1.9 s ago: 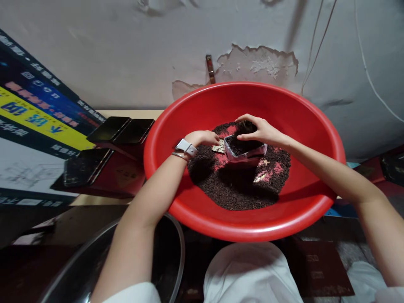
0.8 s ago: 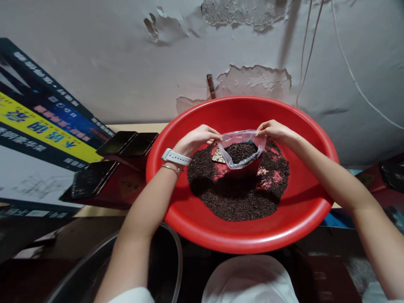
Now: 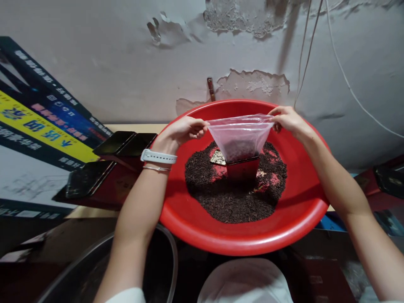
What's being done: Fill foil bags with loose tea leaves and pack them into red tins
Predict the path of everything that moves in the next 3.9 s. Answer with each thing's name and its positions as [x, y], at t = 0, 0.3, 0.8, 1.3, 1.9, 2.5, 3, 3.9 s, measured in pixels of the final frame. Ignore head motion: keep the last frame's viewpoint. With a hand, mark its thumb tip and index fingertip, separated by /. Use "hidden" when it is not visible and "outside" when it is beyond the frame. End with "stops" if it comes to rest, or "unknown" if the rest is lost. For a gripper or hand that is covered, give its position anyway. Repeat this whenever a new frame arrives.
handful of loose tea leaves: hidden hidden hidden hidden hidden hidden [229, 202] [235, 118]
left hand: [213, 128]/[214, 137] [206, 122]/[208, 126] [209, 136]/[201, 143] [238, 155]/[229, 160] [207, 116]/[207, 121] [206, 118]/[207, 119] [201, 119]/[201, 122] [195, 122]/[197, 126]
right hand: [265, 125]/[262, 124] [265, 118]/[262, 114] [261, 124]/[261, 120] [257, 152]/[257, 155] [251, 221]/[229, 202] [228, 218]/[207, 196] [231, 214]/[225, 208] [222, 129]/[225, 121]

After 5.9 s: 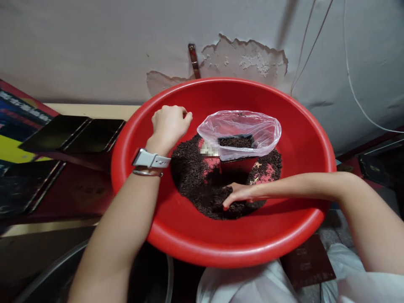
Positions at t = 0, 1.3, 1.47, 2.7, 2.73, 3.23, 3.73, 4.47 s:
clear plastic liner bag: [239, 135] [239, 135] [240, 137] [245, 147] [246, 147] [231, 138] [238, 141] [242, 143]
right hand: [222, 207]/[221, 198] [253, 106]/[249, 106] [269, 101]/[264, 102] [250, 137]/[236, 129] [251, 137]/[237, 128] [236, 153]/[230, 151] [270, 91]/[248, 115] [252, 132]/[246, 122]

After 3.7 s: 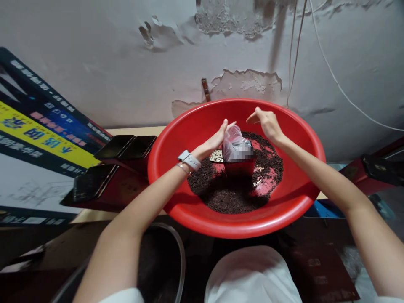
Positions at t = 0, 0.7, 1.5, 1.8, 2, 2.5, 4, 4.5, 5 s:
clear plastic liner bag: [236, 145] [241, 147] [240, 144] [237, 146] [238, 144] [242, 148] [236, 154] stops
black tin lid with shiny underside: [217, 157] [217, 157] [217, 157] [217, 157] [217, 157] [217, 157] [217, 157] [217, 157] [243, 141]
left hand: [228, 118]/[240, 123] [241, 132]/[243, 126] [241, 143]/[237, 143] unknown
right hand: [254, 105]/[243, 123] [248, 137]/[244, 130] [233, 133]/[229, 131] [236, 147]/[237, 143] [239, 139]/[239, 142] [247, 145]/[232, 137] unknown

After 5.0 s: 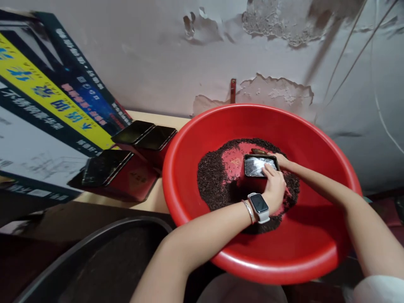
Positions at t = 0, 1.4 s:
black tin lid with shiny underside: [262, 152] [261, 161]
left hand: [277, 178]/[274, 167] [269, 143]/[264, 144]
right hand: [264, 161]/[264, 158] [272, 162]/[273, 163]

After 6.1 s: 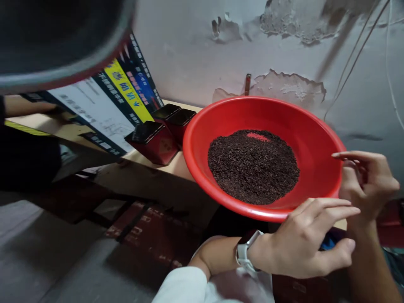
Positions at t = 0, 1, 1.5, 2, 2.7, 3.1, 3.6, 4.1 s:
red tea tin: [158, 146] [141, 126] [256, 128] [256, 122] [248, 105] [251, 108] [259, 133] [245, 113]
black tin lid with shiny underside: [146, 132] [117, 105] [258, 105] [303, 96] [250, 188] [256, 149] [266, 154] [278, 158]
left hand: [359, 249]/[367, 214] [130, 134]/[139, 134] [249, 128]/[248, 130] [244, 128]/[246, 132] [242, 120]/[241, 123] [244, 125]/[244, 128] [251, 134]/[246, 130] [241, 124]/[236, 121]
right hand: [348, 165]/[338, 157] [148, 122]/[144, 120] [262, 115]/[262, 101] [304, 108]/[309, 102] [254, 191]/[252, 189] [257, 151]/[256, 148] unknown

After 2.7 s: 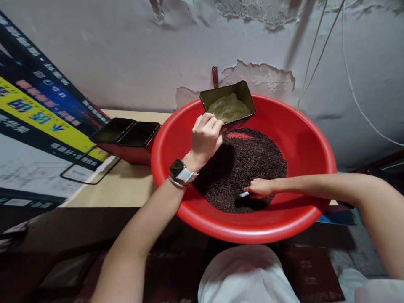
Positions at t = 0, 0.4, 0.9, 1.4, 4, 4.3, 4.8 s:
red tea tin: [229, 109] [233, 113] [246, 139] [226, 118] [259, 165] [264, 160] [262, 174]
black tin lid with shiny underside: [249, 198] [243, 152] [255, 154] [267, 157] [284, 130] [284, 130] hidden
clear plastic liner bag: [230, 109] [230, 109] hidden hidden hidden [273, 116] [270, 143]
left hand: [224, 127]/[224, 131] [228, 132]/[228, 135] [237, 141]/[231, 137] [224, 131]/[216, 129] [257, 160]/[248, 157] [267, 163]/[257, 150] [262, 128]/[262, 132]
right hand: [252, 196]/[248, 193] [244, 152]/[241, 149] unknown

